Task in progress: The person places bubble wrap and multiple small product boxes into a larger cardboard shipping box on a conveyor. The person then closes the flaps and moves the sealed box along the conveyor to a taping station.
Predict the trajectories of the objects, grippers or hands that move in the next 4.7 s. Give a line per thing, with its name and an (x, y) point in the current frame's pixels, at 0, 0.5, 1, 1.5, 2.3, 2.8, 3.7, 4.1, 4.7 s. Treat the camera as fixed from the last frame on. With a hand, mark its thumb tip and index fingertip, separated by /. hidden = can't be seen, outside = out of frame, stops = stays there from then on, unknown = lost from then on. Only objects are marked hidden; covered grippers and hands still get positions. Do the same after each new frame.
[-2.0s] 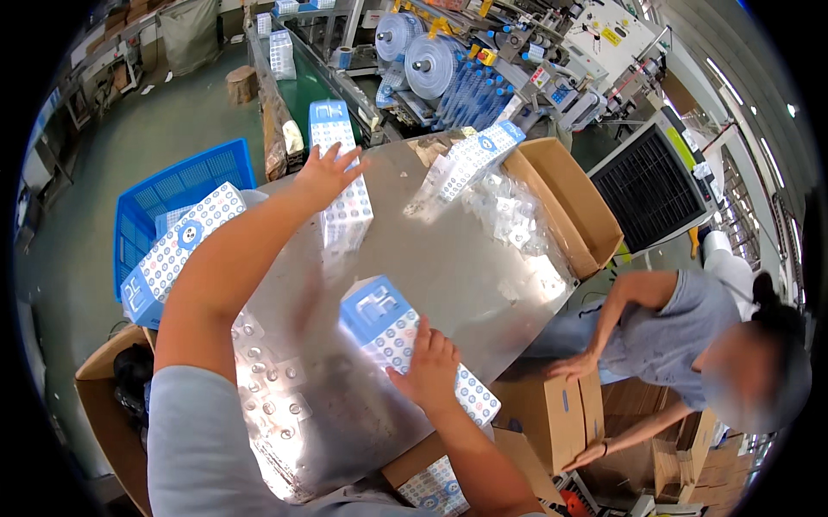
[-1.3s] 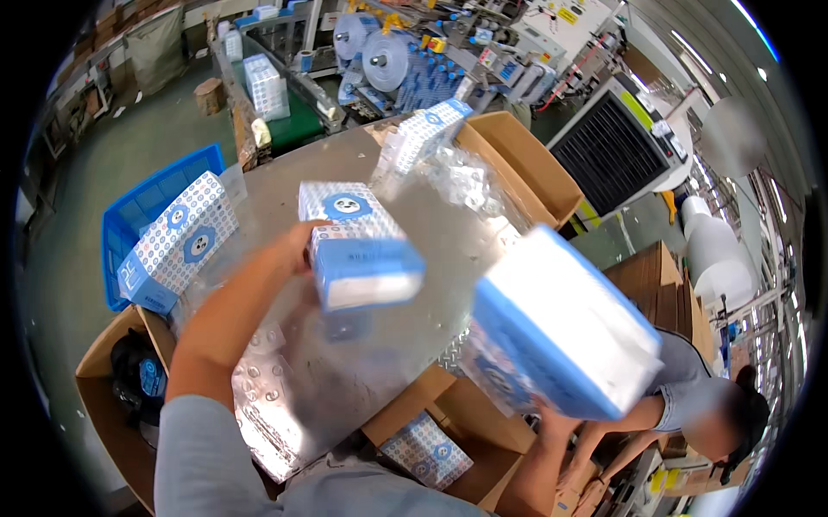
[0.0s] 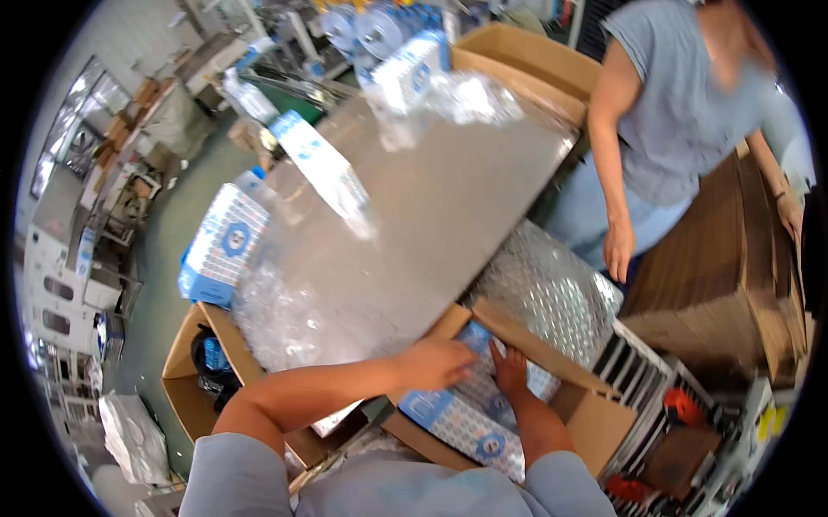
blue and white tissue pack: (321, 168) (322, 155) (337, 227) (383, 238) (727, 344) (524, 390) (542, 367) (613, 394) (662, 414)
blue and white tissue pack: (250, 97) (250, 97) (284, 130) (325, 160) (401, 212) (470, 428) (501, 435) (599, 475) (643, 479)
brown cardboard shipping box: (505, 394) (505, 394) (505, 394) (505, 394) (505, 394) (505, 394) (505, 394) (574, 415) (632, 432)
left hand: (465, 376)/(475, 362) (330, 168)/(351, 139) (293, 157)/(303, 124) (351, 187)/(355, 144) (409, 287)/(418, 240) (467, 383)/(502, 374) (449, 372)/(461, 328) (513, 410)/(514, 362) (590, 486)/(608, 446)
right hand: (500, 364)/(490, 341) (448, 374)/(444, 352) (371, 280)/(380, 216) (409, 285)/(418, 215) (673, 427)/(735, 415) (551, 442)/(602, 409) (537, 428)/(572, 405) (638, 447)/(646, 438) (626, 436)/(626, 456)

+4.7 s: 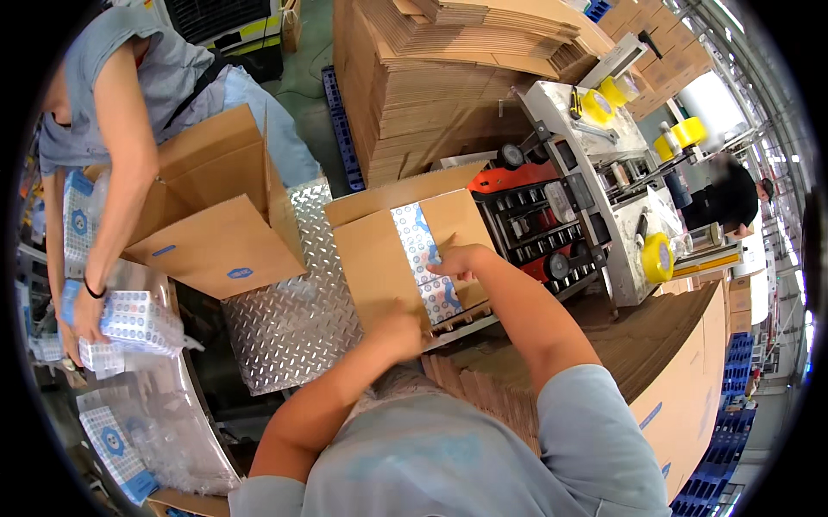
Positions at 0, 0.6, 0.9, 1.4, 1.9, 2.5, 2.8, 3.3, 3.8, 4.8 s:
brown cardboard shipping box: (411, 265) (418, 261) (431, 243) (509, 209) (623, 300) hidden hidden hidden hidden hidden
brown cardboard shipping box: (679, 401) (679, 401) (679, 401) (679, 401) (679, 401) (666, 506) (476, 461) (377, 342) (422, 329) (399, 335)
left hand: (429, 342)/(407, 296) (375, 289)/(331, 274) (359, 265)/(354, 257) (430, 214)/(427, 217) (364, 344)/(362, 336) (317, 340)/(315, 307) (259, 326)/(227, 285) (183, 320)/(174, 310) (162, 315)/(151, 314) (291, 366)/(283, 321)
right hand: (426, 267)/(458, 275) (411, 259)/(417, 236) (420, 255)/(427, 224) (460, 225)/(482, 208) (569, 391)/(618, 367) outside unknown

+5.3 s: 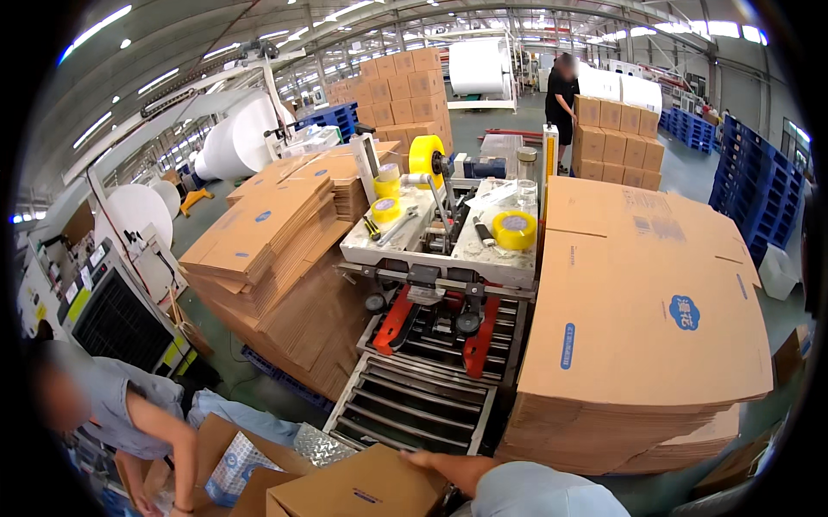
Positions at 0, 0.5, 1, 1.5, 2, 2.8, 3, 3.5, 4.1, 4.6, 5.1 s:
brown cardboard shipping box: (362, 489) (369, 469) (391, 463) (379, 480) outside (389, 500) outside outside stops
blue and white tissue pack: hidden hidden hidden hidden hidden hidden hidden outside hidden (222, 423) outside
right hand: (393, 451)/(401, 442) (418, 456)/(428, 453) outside (393, 468)/(365, 458) (381, 496)/(362, 482) (392, 478)/(392, 475) outside unknown

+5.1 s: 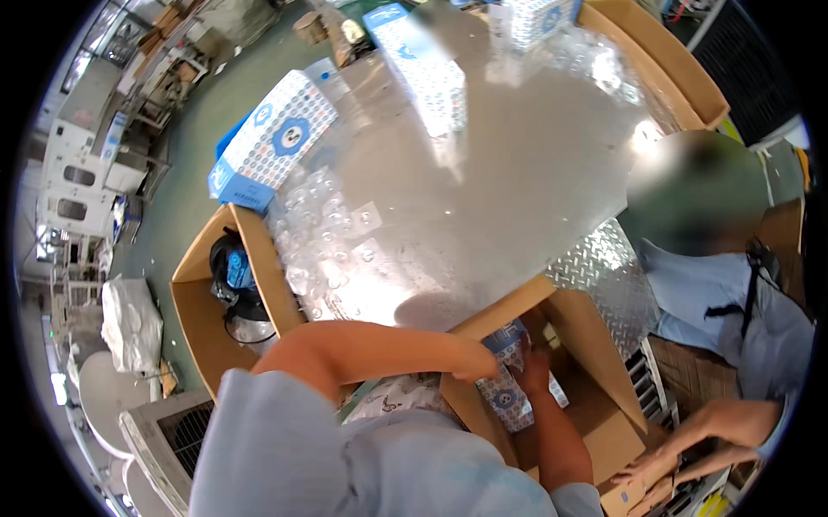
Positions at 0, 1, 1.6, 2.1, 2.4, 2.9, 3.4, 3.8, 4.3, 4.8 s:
blue and white tissue pack: (420, 71) (420, 71) (420, 71) (420, 71) (440, 128) (460, 166) (768, 400) (585, 375) (545, 338) (547, 352)
blue and white tissue pack: outside outside outside outside (401, 33) (450, 73) (605, 274) (513, 413) (507, 397) (507, 397)
blue and white tissue pack: hidden hidden outside outside outside outside outside outside outside (475, 159)
left hand: (473, 367)/(485, 366) (334, 198)/(342, 185) (488, 376)/(490, 373) (372, 98)/(386, 75) (397, 63)/(426, 33) (442, 99)/(437, 63) (531, 312)/(554, 257) (522, 386)/(529, 374) (486, 204)/(476, 166) (465, 147)/(475, 129)
right hand: (516, 370)/(529, 332) (454, 255)/(456, 248) (514, 391)/(513, 382) (545, 386)/(540, 377) (443, 184)/(476, 126) (492, 204)/(529, 133) unknown

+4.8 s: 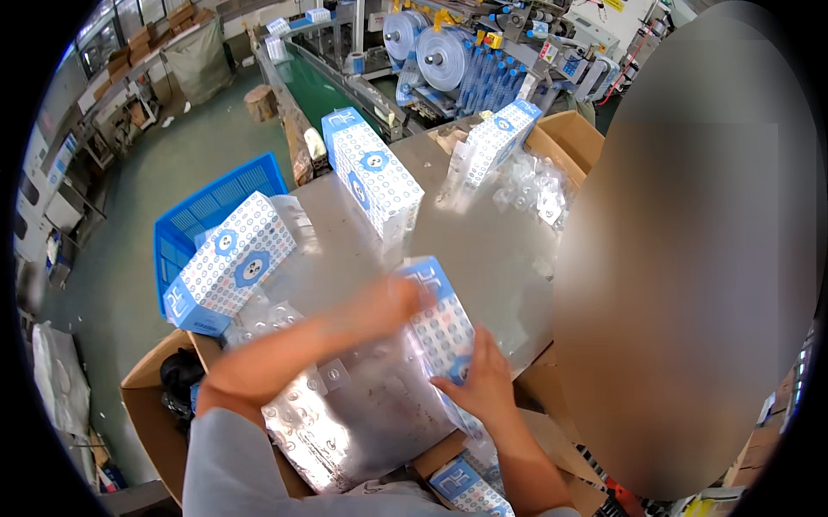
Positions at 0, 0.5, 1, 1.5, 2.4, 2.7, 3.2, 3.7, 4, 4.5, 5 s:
brown cardboard shipping box: (505, 465) (505, 465) (505, 465) (505, 465) (504, 489) (551, 493) (596, 502) (606, 510) (608, 507) (622, 516) outside
blue and white tissue pack: (440, 330) (419, 351) (648, 445) outside (521, 450) (559, 460) (603, 481) (591, 492) hidden hidden hidden
blue and white tissue pack: (373, 174) (383, 226) (469, 316) (490, 489) (471, 504) (519, 510) outside hidden hidden hidden hidden
left hand: (429, 315)/(434, 292) (411, 246)/(427, 188) (413, 263)/(441, 272) (479, 481)/(514, 471) (453, 474)/(478, 442) (496, 456)/(487, 426) outside/(570, 508) (569, 496)/(564, 462) (567, 475)/(560, 461) (597, 496)/(590, 489) (556, 499)/(558, 497)
right hand: (447, 379)/(485, 328) (444, 390)/(463, 331) (624, 478)/(651, 445) outside outside outside/(589, 515) (585, 500)/(596, 501) (613, 478)/(622, 468) (585, 500)/(604, 488) (612, 515)/(626, 505) (670, 464)/(669, 461)

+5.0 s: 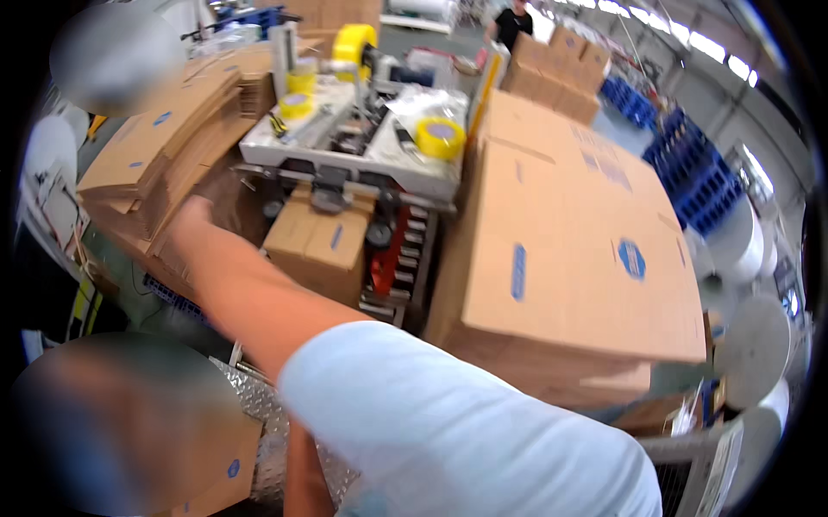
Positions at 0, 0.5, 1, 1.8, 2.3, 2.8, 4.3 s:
brown cardboard shipping box: (582, 239) (572, 226) (522, 201) (226, 404) (259, 472) (265, 449) (231, 459)
left hand: (308, 381)/(306, 375) (461, 314)/(485, 282) (271, 407)/(266, 392) outside outside (306, 507)/outside (265, 509)/(245, 502)
right hand: (209, 247)/(211, 245) (178, 311)/(175, 305) (270, 479)/(252, 465) (181, 258)/(170, 247) (245, 437)/(229, 433) (325, 459)/(321, 456) (193, 494)/(189, 488)

